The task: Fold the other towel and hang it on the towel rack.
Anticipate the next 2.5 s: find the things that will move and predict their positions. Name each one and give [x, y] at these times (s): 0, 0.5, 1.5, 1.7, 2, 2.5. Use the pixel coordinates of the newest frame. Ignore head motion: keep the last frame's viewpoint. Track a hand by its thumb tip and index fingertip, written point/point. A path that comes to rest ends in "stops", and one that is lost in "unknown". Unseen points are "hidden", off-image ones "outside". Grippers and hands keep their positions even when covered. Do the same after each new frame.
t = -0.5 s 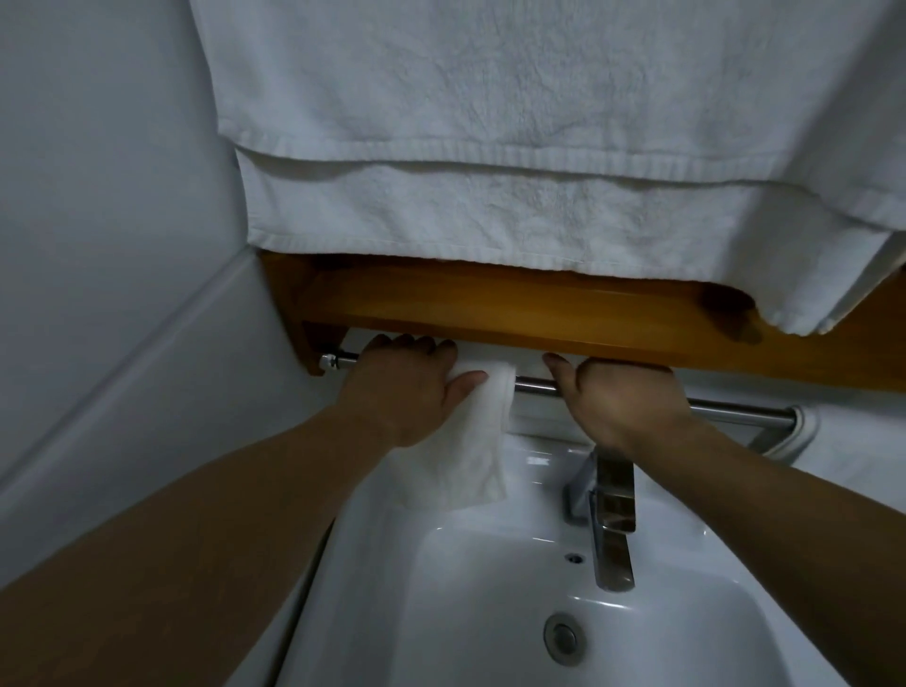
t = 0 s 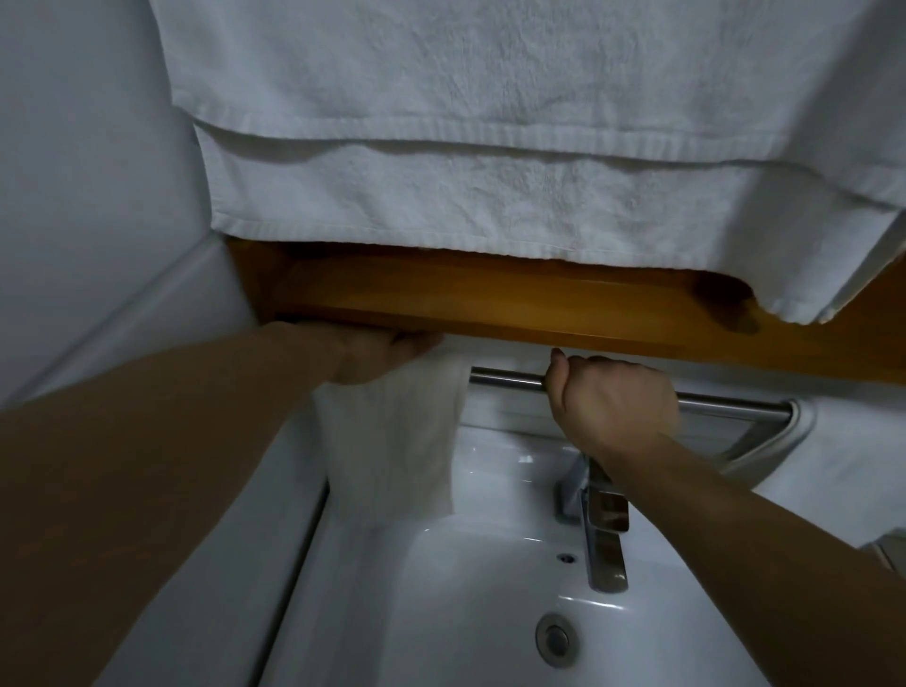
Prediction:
small white folded towel: [394, 429] [433, 426] [409, 429] [420, 423] [437, 436] [415, 390]
left hand: [440, 333]/[428, 295] [437, 342]/[406, 378] [488, 349]/[445, 367] [495, 352]/[456, 362] [483, 375]/[447, 348] [452, 479]/[417, 451]
right hand: [561, 354]/[581, 403] [567, 351]/[581, 399] [567, 352]/[582, 398] [565, 351]/[581, 401] [567, 354]/[583, 406] [570, 359]/[588, 383]

